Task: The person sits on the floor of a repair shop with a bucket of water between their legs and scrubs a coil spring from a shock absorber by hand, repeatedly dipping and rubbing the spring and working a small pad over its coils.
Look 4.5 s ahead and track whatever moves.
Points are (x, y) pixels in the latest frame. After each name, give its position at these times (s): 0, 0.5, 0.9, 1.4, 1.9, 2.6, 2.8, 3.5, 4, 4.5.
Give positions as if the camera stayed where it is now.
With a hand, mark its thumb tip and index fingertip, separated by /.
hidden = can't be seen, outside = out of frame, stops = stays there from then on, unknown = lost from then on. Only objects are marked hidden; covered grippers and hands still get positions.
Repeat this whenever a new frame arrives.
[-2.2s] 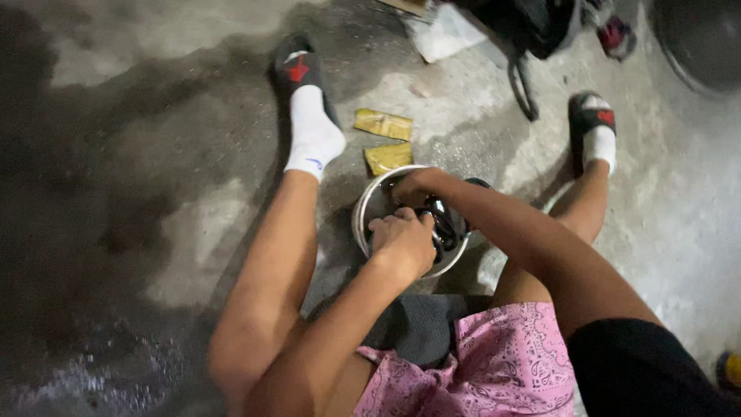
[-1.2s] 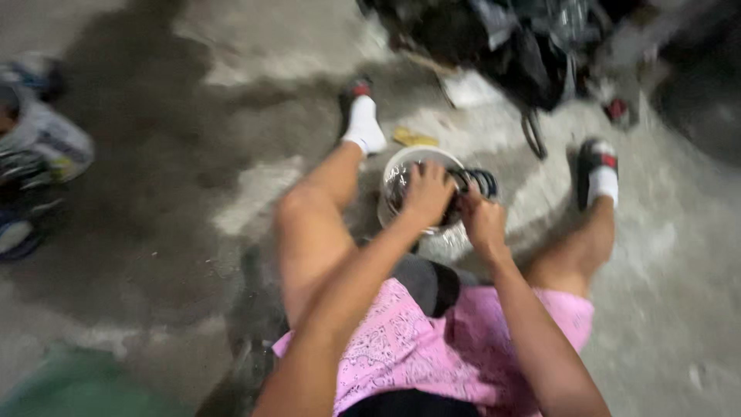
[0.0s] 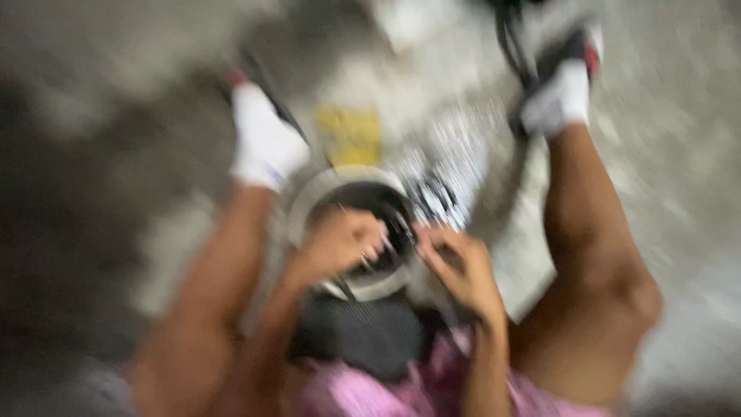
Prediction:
black coil spring: (396, 228) (390, 237) (396, 242) stops
small dark scouring pad: hidden (429, 261) (423, 241) (417, 246) (419, 251) (445, 239) (415, 214) (415, 231) (416, 244) (403, 216)
left hand: (385, 239)/(383, 247) (401, 247)/(390, 256) (395, 240)/(385, 244) (380, 242)/(370, 245) (378, 236)/(370, 241) (386, 239)/(375, 246) stops
right hand: (424, 249)/(424, 245) (434, 275)/(438, 267) (435, 247)/(434, 228) (420, 248)/(425, 238) (423, 240)/(428, 232) (448, 237)/(449, 227) (422, 228)/(425, 222) (420, 228)/(423, 220) (415, 258)/(425, 238) (426, 246)/(410, 219)

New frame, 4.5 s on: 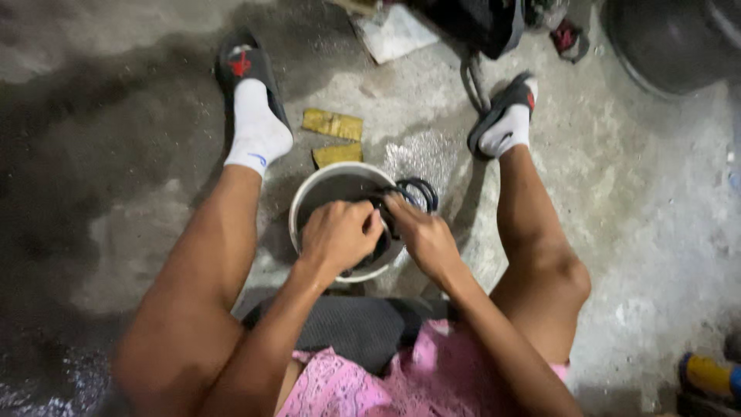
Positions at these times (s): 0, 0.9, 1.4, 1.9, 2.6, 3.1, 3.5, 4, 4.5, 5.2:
black coil spring: (384, 218) (385, 217) (386, 216) (385, 217) (379, 220) (370, 213) (376, 219) (372, 225) (382, 215) (386, 207)
small dark scouring pad: (386, 198) (386, 198) (401, 222) hidden hidden (436, 235) hidden hidden hidden hidden
left hand: (379, 214)/(366, 222) (380, 205)/(367, 214) (378, 204)/(368, 210) (376, 201)/(363, 208) (371, 199)/(358, 206) (358, 176)/(346, 184) (366, 212)/(347, 203) (368, 251)/(365, 218) (371, 237)/(367, 210) (377, 248)/(370, 213)
right hand: (403, 226)/(392, 201) (404, 224)/(392, 200) (413, 228)/(405, 207) (405, 217)/(391, 193) (396, 213)/(383, 188) (449, 246)/(442, 230) (358, 178)/(344, 171) (365, 225)/(352, 230) (416, 220)/(398, 193) (424, 249)/(422, 209)

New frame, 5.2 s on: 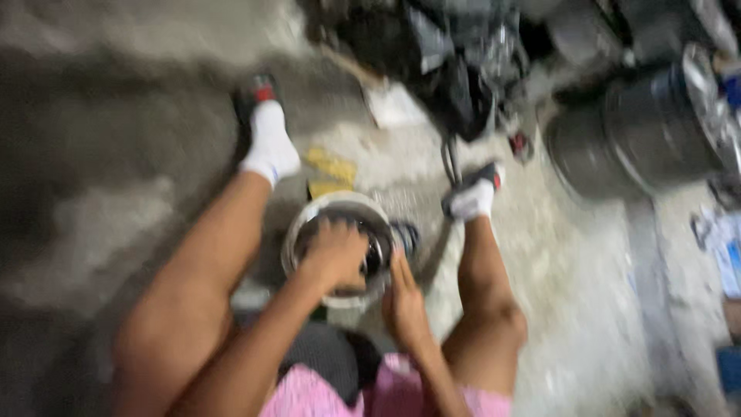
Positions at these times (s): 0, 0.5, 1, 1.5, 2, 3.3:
small dark scouring pad: hidden (398, 256) (400, 259) (402, 262) (381, 266) hidden
left hand: (356, 285)/(354, 252) (364, 277)/(353, 253) (371, 273)/(363, 246) (367, 279)/(358, 255) (350, 298)/(339, 267) (357, 293)/(346, 267)
right hand: (395, 295)/(400, 256) (396, 271)/(403, 253) (405, 242)/(404, 244) (402, 251)/(403, 253) (384, 270)/(391, 260) (394, 277)/(389, 252)

